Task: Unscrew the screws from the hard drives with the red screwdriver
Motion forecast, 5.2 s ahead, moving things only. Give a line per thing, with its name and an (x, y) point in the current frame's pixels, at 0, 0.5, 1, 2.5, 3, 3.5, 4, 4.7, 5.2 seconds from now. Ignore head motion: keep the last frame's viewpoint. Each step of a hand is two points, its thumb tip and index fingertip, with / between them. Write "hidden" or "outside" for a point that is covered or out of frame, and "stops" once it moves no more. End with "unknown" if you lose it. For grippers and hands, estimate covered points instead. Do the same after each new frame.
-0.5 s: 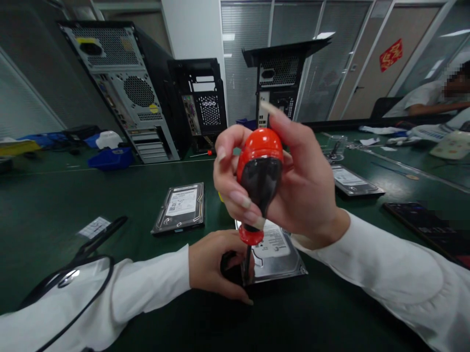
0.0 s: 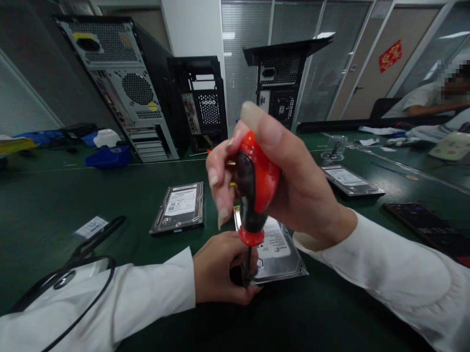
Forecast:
red and black screwdriver: (255, 203) (254, 195) (258, 191) (261, 190) (257, 188) (262, 191) (268, 194) (259, 193) (266, 165)
left hand: (250, 292)/(249, 273) (259, 285)/(254, 263) (259, 275)/(248, 256) (256, 281)/(245, 243) (257, 289)/(239, 262) (256, 287)/(236, 251) (257, 287)/(236, 247) (251, 278)/(234, 238) (244, 282)/(233, 239)
right hand: (247, 128)/(240, 158) (246, 123)/(239, 151) (259, 117)/(233, 149) (258, 119)/(247, 146) (265, 121)/(230, 139) (260, 129)/(248, 141) (244, 159)/(256, 155) (252, 172)/(232, 165) (265, 125)/(252, 125)

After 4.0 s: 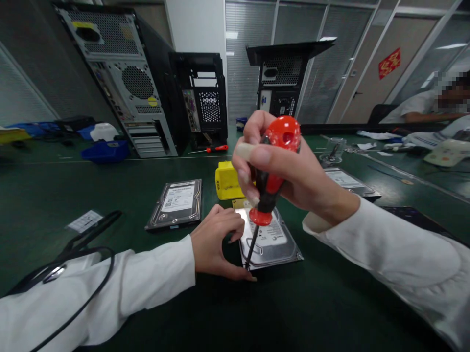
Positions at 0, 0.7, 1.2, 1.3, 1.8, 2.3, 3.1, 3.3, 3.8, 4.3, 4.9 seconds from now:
red and black screwdriver: (269, 188) (259, 187) (267, 159) (266, 153) (255, 163) (255, 160) (252, 164) (249, 165) (238, 165) (248, 165) (238, 162)
left hand: (253, 285)/(233, 245) (247, 275)/(231, 236) (240, 280)/(230, 237) (240, 278)/(229, 235) (245, 272)/(231, 232) (245, 272)/(234, 232) (246, 273)/(231, 232) (247, 273)/(231, 233) (247, 273)/(232, 233) (250, 246)/(231, 234) (244, 229)/(235, 232)
right hand: (246, 150)/(257, 149) (253, 165)/(233, 157) (268, 118)/(254, 119) (265, 119)/(256, 119) (249, 137)/(243, 135) (253, 128)/(246, 128) (246, 136)/(242, 134) (243, 139)/(237, 122) (228, 140)/(216, 123) (230, 143)/(239, 129) (231, 124)/(225, 125)

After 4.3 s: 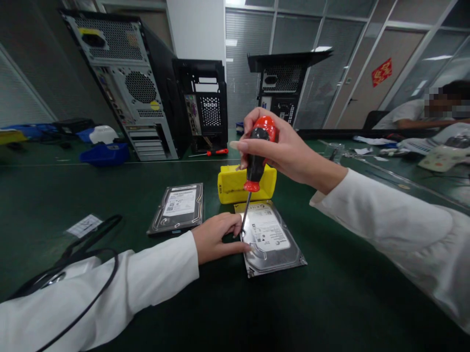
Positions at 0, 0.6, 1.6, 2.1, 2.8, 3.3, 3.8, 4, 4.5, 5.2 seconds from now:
red and black screwdriver: (256, 170) (245, 168) (243, 169) (246, 175) (258, 167) (264, 166) (258, 164) (263, 164) (269, 165) (269, 166)
left hand: (254, 251)/(234, 238) (247, 234)/(238, 237) (246, 232)/(238, 237) (254, 241)/(239, 235) stops
right hand: (238, 149)/(246, 135) (239, 131)/(232, 132) (237, 124)/(231, 128) (238, 138)/(228, 142) (257, 124)/(237, 134) (254, 132)/(249, 145) (251, 132)/(244, 138) (247, 136)/(254, 138) (247, 133)/(270, 136) (258, 119)/(242, 134)

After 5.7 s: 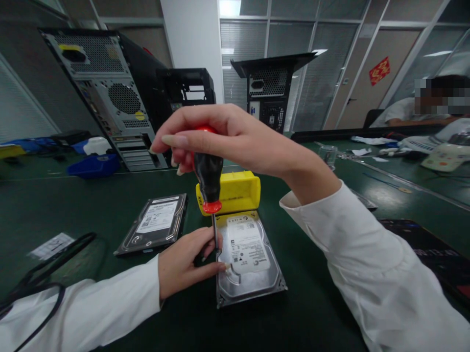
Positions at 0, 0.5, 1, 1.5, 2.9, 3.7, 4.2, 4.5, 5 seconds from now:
right hand: (176, 140)/(160, 153) (171, 144)/(176, 151) (168, 140)/(181, 156) (182, 141)/(186, 152) (182, 127)/(192, 157) (188, 127)/(176, 154) (181, 146)/(190, 158) (182, 121)/(181, 156) (173, 143)/(198, 154)

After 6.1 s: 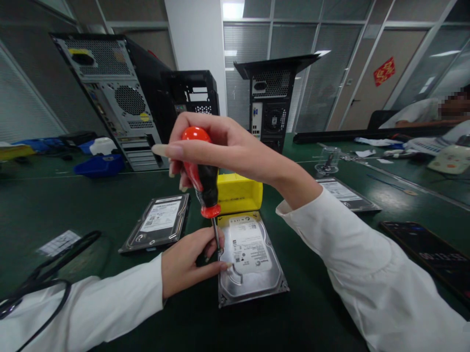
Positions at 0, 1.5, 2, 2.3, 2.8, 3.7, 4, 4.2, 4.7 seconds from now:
red and black screwdriver: (207, 189) (195, 189) (198, 187) (202, 184) (196, 187) (200, 189) (194, 195) (194, 197) (198, 186)
right hand: (172, 150)/(182, 159) (167, 128)/(159, 153) (168, 137)/(174, 150) (175, 129)/(176, 151) (155, 150)/(176, 166) (175, 124)/(179, 165) (181, 123)/(159, 163) (170, 128)/(142, 147) (182, 121)/(154, 146)

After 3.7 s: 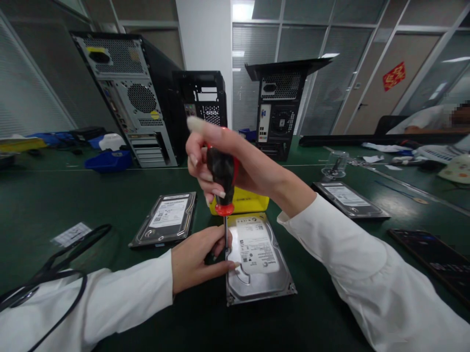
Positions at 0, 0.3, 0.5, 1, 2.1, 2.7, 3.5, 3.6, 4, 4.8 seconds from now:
red and black screwdriver: (223, 188) (217, 193) (217, 195) (217, 185) (222, 187) (227, 189) (299, 176) (302, 175) (302, 176) (293, 182)
right hand: (205, 125)/(204, 164) (207, 124)/(188, 161) (199, 128)/(174, 146) (207, 121)/(179, 145) (198, 170)/(186, 160) (203, 180)/(202, 159) (282, 138)/(301, 137) (287, 140)/(306, 137) (286, 139)/(306, 138) (287, 129)/(290, 142)

